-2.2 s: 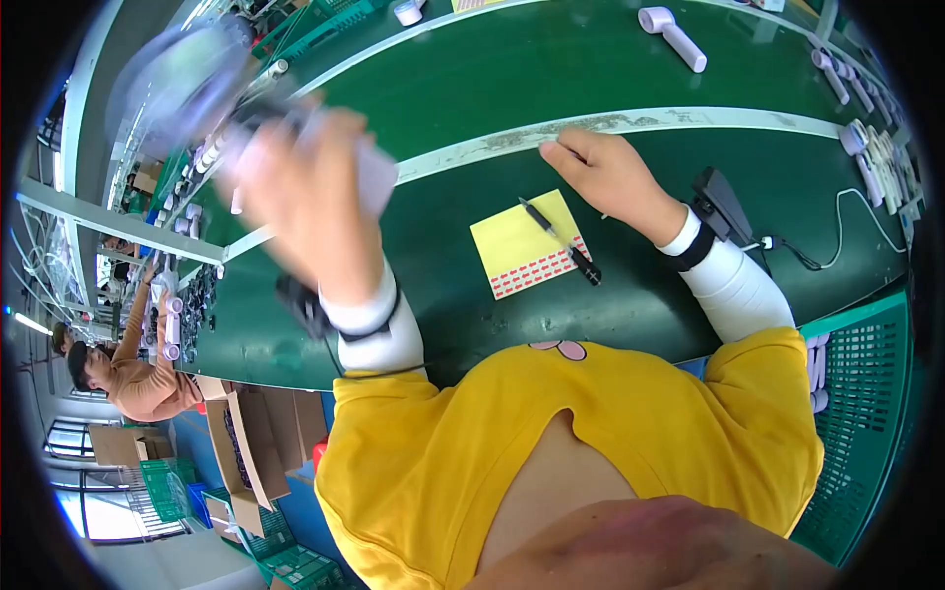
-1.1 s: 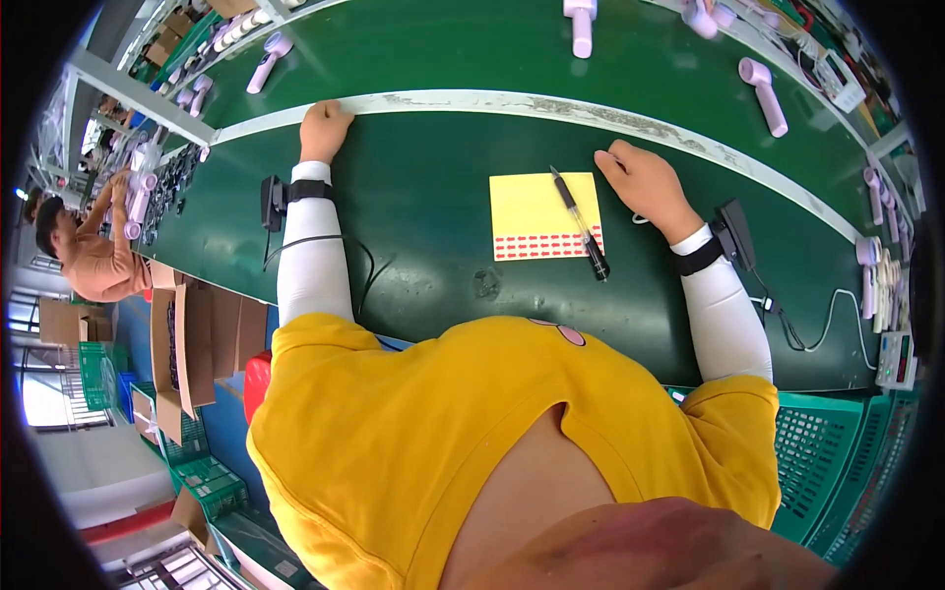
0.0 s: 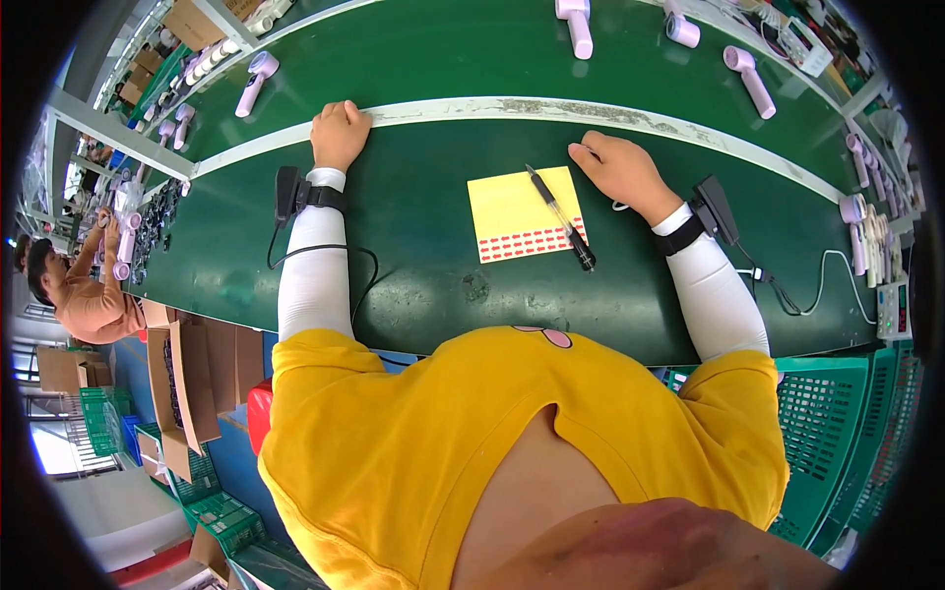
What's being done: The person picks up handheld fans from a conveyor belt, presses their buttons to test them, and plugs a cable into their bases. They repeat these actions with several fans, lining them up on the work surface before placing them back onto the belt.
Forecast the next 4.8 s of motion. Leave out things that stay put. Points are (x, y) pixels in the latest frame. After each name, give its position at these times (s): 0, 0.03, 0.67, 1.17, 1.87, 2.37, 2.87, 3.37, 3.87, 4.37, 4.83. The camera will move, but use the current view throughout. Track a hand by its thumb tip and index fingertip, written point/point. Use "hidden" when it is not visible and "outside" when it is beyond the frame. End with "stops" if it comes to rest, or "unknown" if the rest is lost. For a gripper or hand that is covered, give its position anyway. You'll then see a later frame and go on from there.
lilac handheld fan: (255, 84) (255, 84) (255, 84) (255, 84) (255, 84) (255, 84) (255, 84) (255, 84) (255, 84) (255, 84) (340, 45)
white charging cable: (620, 206) (621, 206) (623, 207) (782, 250) (813, 261) (769, 258) (636, 230) (637, 232) (636, 232) (638, 234) (643, 240)
left hand: (354, 106)/(352, 109) (354, 106)/(352, 109) (361, 102)/(358, 106) (359, 104)/(356, 108) (358, 106)/(357, 107) (359, 105)/(358, 107) (444, 76)/(443, 81) (461, 73)/(458, 79) (464, 76)/(464, 81) (464, 76)/(461, 81) (343, 52)/(338, 59)
right hand: (575, 149)/(594, 157) (575, 149)/(594, 157) (580, 144)/(595, 154) (876, 201)/(874, 142) unknown

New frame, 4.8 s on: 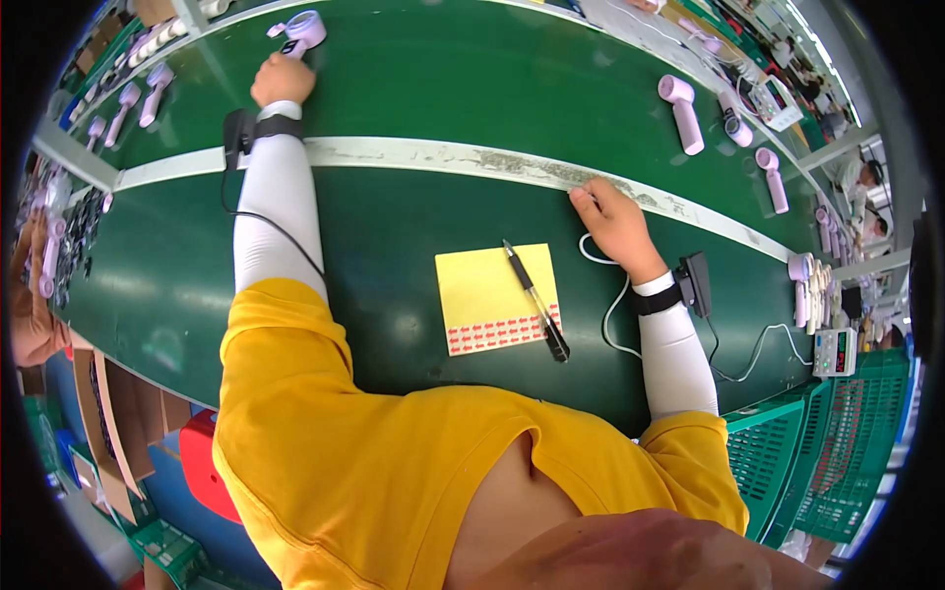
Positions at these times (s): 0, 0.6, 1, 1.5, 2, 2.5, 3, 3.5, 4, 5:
lilac handheld fan: (294, 47) (610, 221) (672, 289) (662, 298) (653, 306) (653, 307) (645, 303) (644, 302) (641, 300) (636, 299)
white charging cable: (608, 314) (604, 308) (668, 369) (664, 382) (666, 394) (672, 395) stops
left hand: (294, 54)/(287, 61) (517, 149)/(525, 115) (636, 349)/(676, 267) unknown
right hand: (575, 193)/(587, 198) (591, 168)/(595, 186) (807, 165)/(760, 147) (813, 196)/(771, 176) (828, 225)/(780, 175) (829, 236)/(784, 171) (832, 240)/(783, 184) (830, 234)/(780, 186) (830, 241)/(779, 197) (830, 243)/(780, 200)

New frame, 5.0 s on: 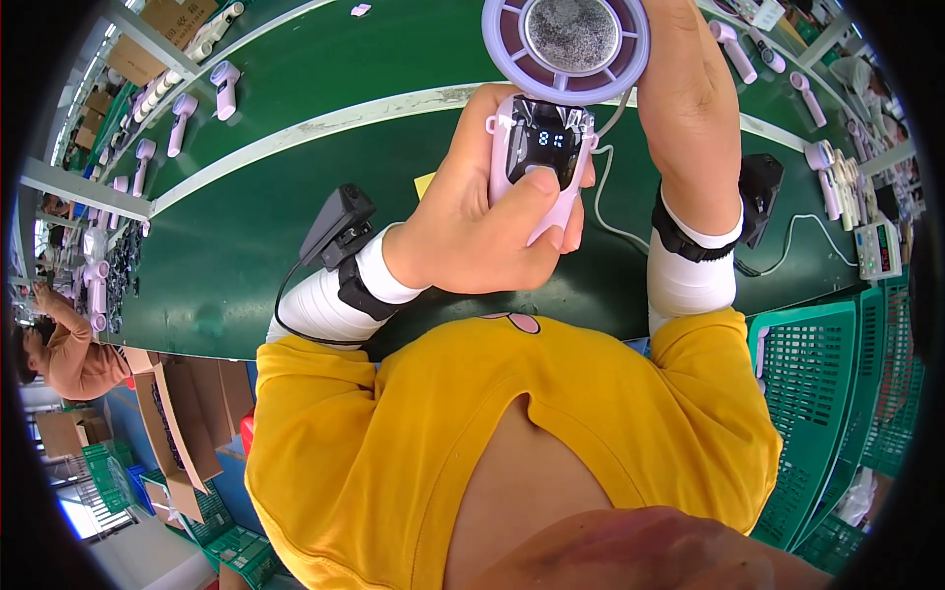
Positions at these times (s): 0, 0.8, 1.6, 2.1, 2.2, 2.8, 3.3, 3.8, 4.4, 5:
lilac handheld fan: (545, 136) (547, 138) (546, 133) (550, 133) (554, 130) (561, 157) (575, 149) (155, 514) (106, 472) (450, 69)
white charging cable: (596, 204) (600, 200) (599, 201) (600, 203) (601, 209) (598, 251) (618, 206) (605, 190) (608, 208) (581, 210)
left hand: (552, 212)/(550, 93) (557, 213)/(550, 104) (553, 214)/(550, 96) (537, 204)/(559, 99) (547, 209)/(570, 117) (544, 210)/(542, 142) (560, 248)/(582, 157) (230, 529)/(73, 361) (269, 574)/(108, 495) (432, 90)/(493, 62)
right hand: outside outside outside outside outside outside/(549, 13) (766, 38)/outside (537, 22)/(540, 16) (524, 49)/(529, 39) (547, 58)/(540, 79)

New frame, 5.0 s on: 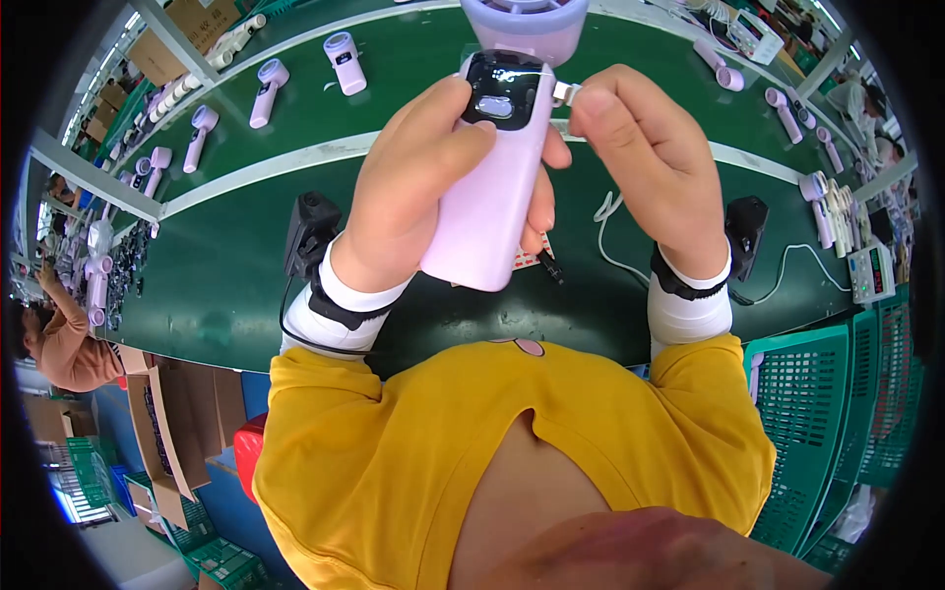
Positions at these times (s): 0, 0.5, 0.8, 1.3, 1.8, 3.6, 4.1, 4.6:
lilac handheld fan: (502, 111) (539, 141) (542, 143) (529, 125) (207, 247) (606, 44) stops
white charging cable: (601, 240) (601, 244) (607, 240) (608, 234) (636, 228) (812, 277) (788, 245) (622, 216)
left hand: (481, 126)/(530, 104) (502, 196)/(566, 118) (512, 205)/(548, 92) (525, 183)/(512, 52) (230, 341)/(233, 125) unknown
right hand: (581, 106)/(570, 123) (617, 190)/(611, 203) (610, 176)/(617, 185) (579, 142)/(587, 163) (692, 96)/(676, 96) unknown

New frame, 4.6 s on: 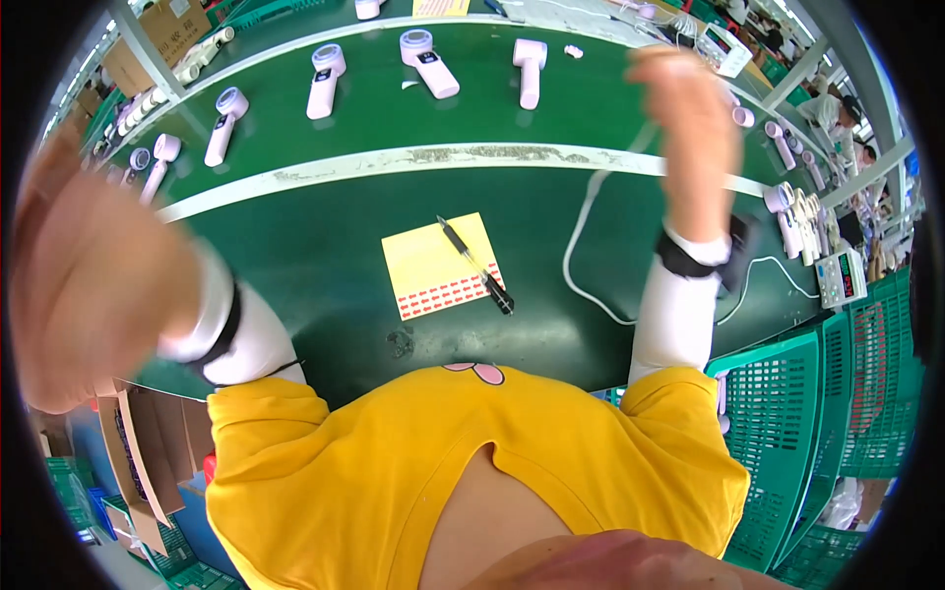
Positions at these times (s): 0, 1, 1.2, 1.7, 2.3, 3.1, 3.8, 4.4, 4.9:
lilac handheld fan: (430, 65) (423, 61) (393, 65) (440, 75) (498, 168) (488, 185) (491, 187) (490, 192) (474, 207)
lilac handheld fan: (323, 81) (323, 81) (362, 60) (378, 49) (335, 166) (315, 209) (284, 209) (148, 241) (153, 241)
lilac handheld fan: (224, 125) (224, 125) (224, 125) (224, 125) (224, 125) (224, 125) (224, 125) (224, 125) (332, 84)
white charging cable: (570, 248) (563, 256) (563, 255) (557, 264) (532, 288) (535, 296) stops
right hand: (670, 81)/(654, 81) (530, 152)/(534, 151) (531, 152)/(534, 151) (531, 148)/(537, 166) (481, 190)/(462, 186) (477, 201)/(458, 207) (478, 201)/(463, 211) (478, 200)/(469, 213) (464, 214)/(463, 223)

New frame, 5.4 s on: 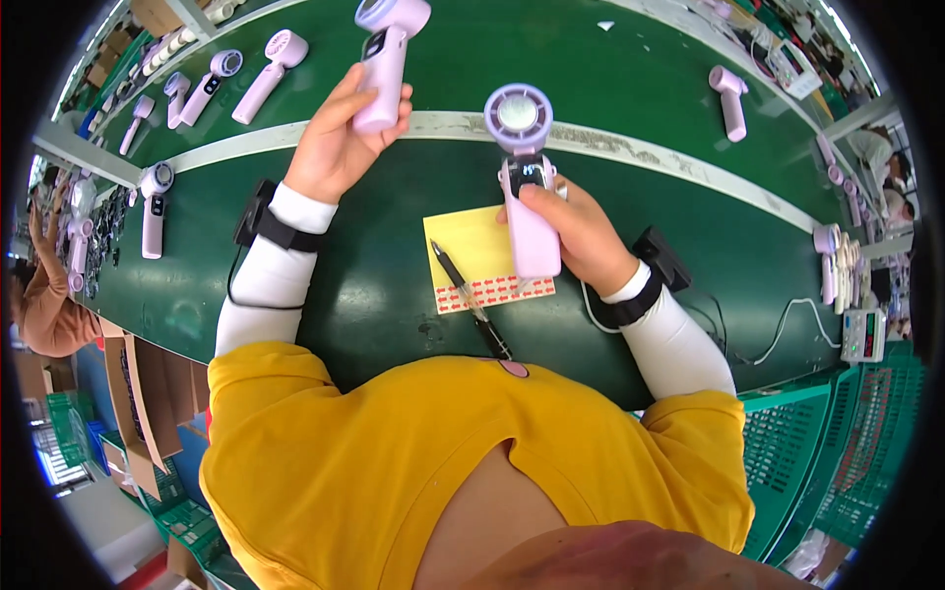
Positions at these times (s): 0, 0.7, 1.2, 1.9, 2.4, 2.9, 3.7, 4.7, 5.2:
lilac handheld fan: (384, 56) (442, 194) (444, 192) (456, 192) stops
left hand: (376, 88)/(391, 64) (451, 219)/(459, 180) (455, 221)/(463, 175) (462, 222)/(470, 174) (461, 217)/(468, 177) (461, 219)/(469, 174) (459, 227)/(468, 174) unknown
right hand: (530, 187)/(510, 189) (524, 198)/(506, 190) (520, 202)/(501, 196) (524, 193)/(504, 194) (518, 194)/(500, 198) (523, 195)/(496, 196) (519, 195)/(502, 193) (520, 197)/(498, 204) (522, 195)/(499, 202)

